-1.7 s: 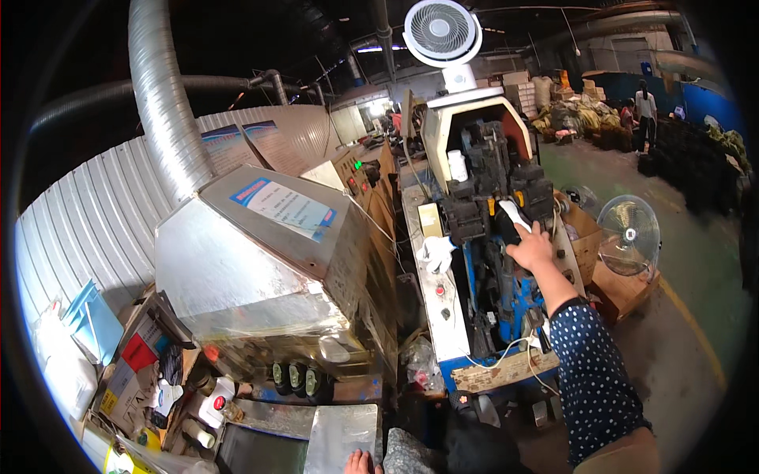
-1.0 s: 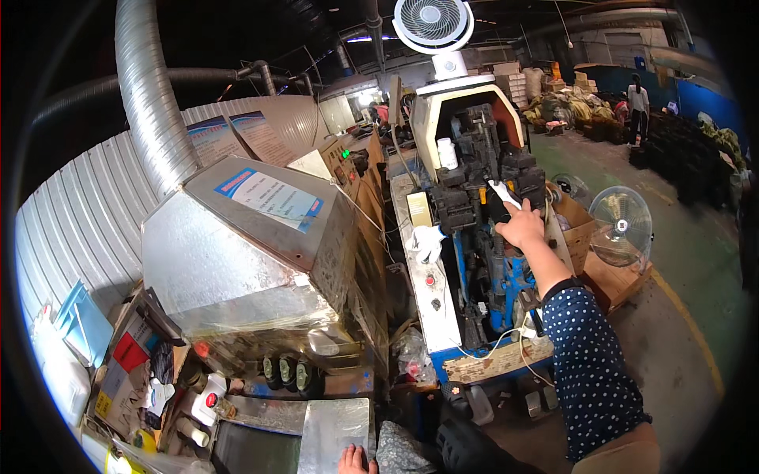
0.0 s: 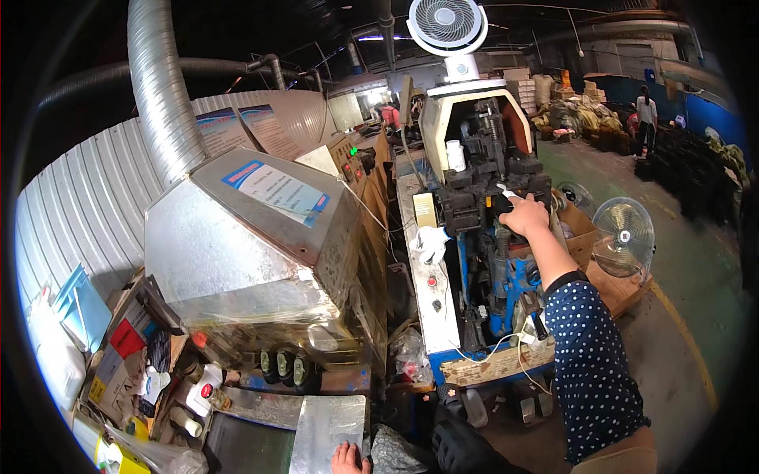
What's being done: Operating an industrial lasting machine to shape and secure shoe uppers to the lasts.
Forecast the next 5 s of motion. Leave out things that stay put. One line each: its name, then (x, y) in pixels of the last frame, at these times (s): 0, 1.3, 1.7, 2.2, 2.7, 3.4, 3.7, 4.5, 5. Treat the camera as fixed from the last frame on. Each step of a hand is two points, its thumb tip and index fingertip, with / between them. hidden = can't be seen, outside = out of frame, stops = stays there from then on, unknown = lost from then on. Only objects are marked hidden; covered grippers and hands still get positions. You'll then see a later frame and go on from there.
black shoe on a green last with white insole: (506, 201) (516, 216) (512, 254) (397, 464) (396, 455) (320, 377) stops
left hand: (366, 458)/(352, 445) (369, 456)/(356, 443) (369, 451)/(365, 445) (385, 469)/(386, 463) outside outside outside outside outside
right hand: (505, 220)/(513, 197) (510, 249)/(525, 221) (518, 306)/(528, 264) (431, 456)/(421, 432) (425, 456)/(413, 447) (425, 463)/(423, 452) (474, 441)/(476, 439) outside (531, 354)/(549, 340)

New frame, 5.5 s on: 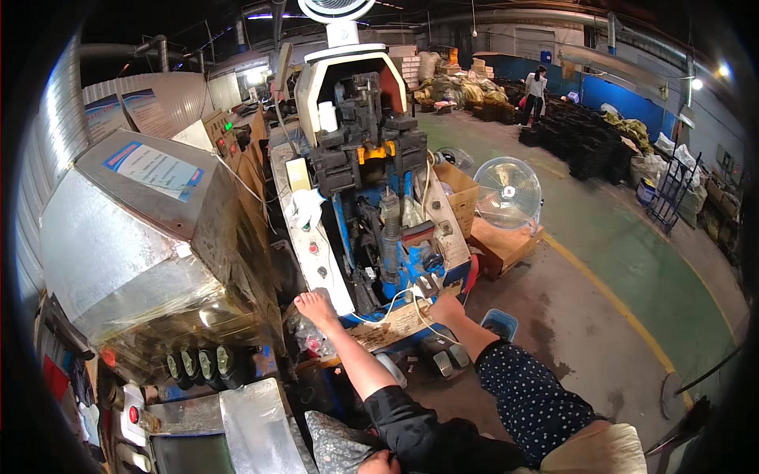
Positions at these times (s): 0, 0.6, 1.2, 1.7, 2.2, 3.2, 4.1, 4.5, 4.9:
left hand: (403, 455)/(397, 450) (397, 458)/(392, 455) (396, 458)/(390, 453) (397, 461)/(390, 456) (301, 318)/(299, 319) (300, 292)/(295, 294) (315, 296)/(308, 296) (321, 290)/(321, 290) (310, 290)/(312, 286)

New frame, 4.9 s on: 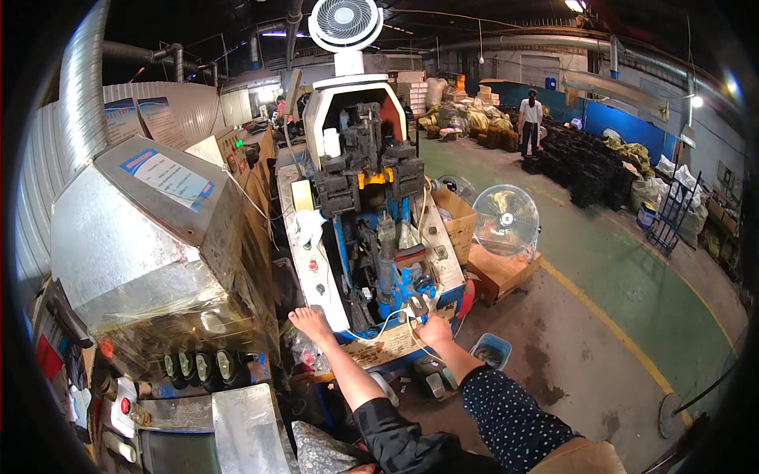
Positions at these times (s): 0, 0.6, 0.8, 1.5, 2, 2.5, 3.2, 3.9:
left hand: (296, 305)/(297, 301) (280, 313)/(278, 309) (272, 313)/(267, 308) (303, 361)/(294, 353) (322, 413)/(314, 407) (349, 449)/(341, 443) outside/(368, 471) (376, 470)/(371, 465)

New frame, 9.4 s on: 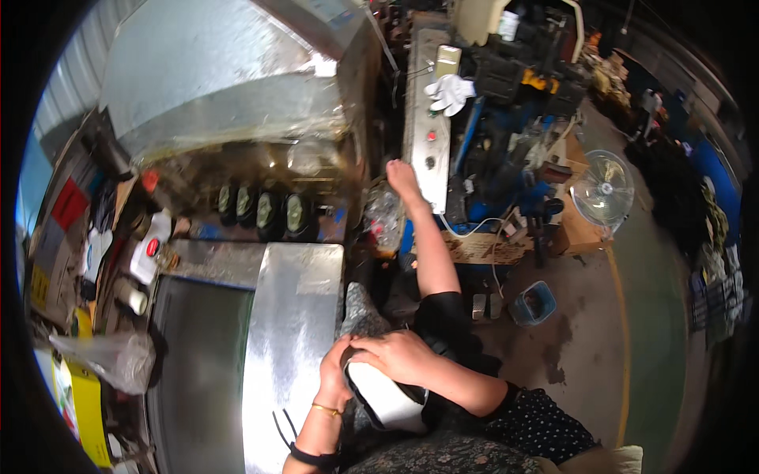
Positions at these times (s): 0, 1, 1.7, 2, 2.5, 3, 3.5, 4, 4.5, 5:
black shoe on a last with white insole: (387, 393) (378, 397) (378, 389) (384, 393) (364, 383) (374, 384) (383, 424) (591, 121) (582, 109) (580, 98)
left hand: (344, 338)/(357, 338) (363, 360)/(356, 346) (360, 349)/(355, 335) (361, 356)/(355, 341) (336, 349)/(335, 365) (357, 378)/(350, 382) (342, 365)/(367, 353) (394, 388)/(392, 374) (395, 381)/(391, 372) (388, 387)/(386, 377)
right hand: (357, 359)/(356, 343) (381, 378)/(384, 370) (393, 385)/(394, 369) (405, 415)/(404, 380) (371, 396)/(390, 363) (377, 384)/(397, 354) (400, 420)/(392, 372) (551, 172)/(566, 142) (537, 158)/(550, 127) (532, 140)/(542, 114)

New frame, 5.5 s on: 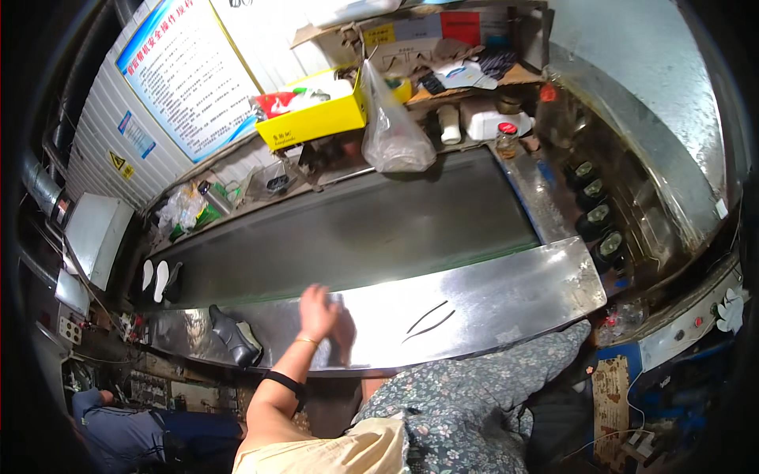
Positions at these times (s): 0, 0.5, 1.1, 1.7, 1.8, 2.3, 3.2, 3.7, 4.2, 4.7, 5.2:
black shoe on a green last with white insole: (236, 338) (255, 338) (284, 316) (545, 397) (536, 409) (543, 399) (526, 390) (528, 388) (528, 366) (534, 370) (526, 320)
left hand: (338, 303)/(331, 288) (245, 320)/(250, 319) (284, 325)/(267, 306) (499, 405)/(535, 357) (560, 363)/(570, 361) (565, 354)/(571, 353) (544, 369)/(554, 349) (548, 365)/(559, 346) (537, 330)/(519, 332) (514, 382)/(517, 346) (449, 326)/(458, 301)

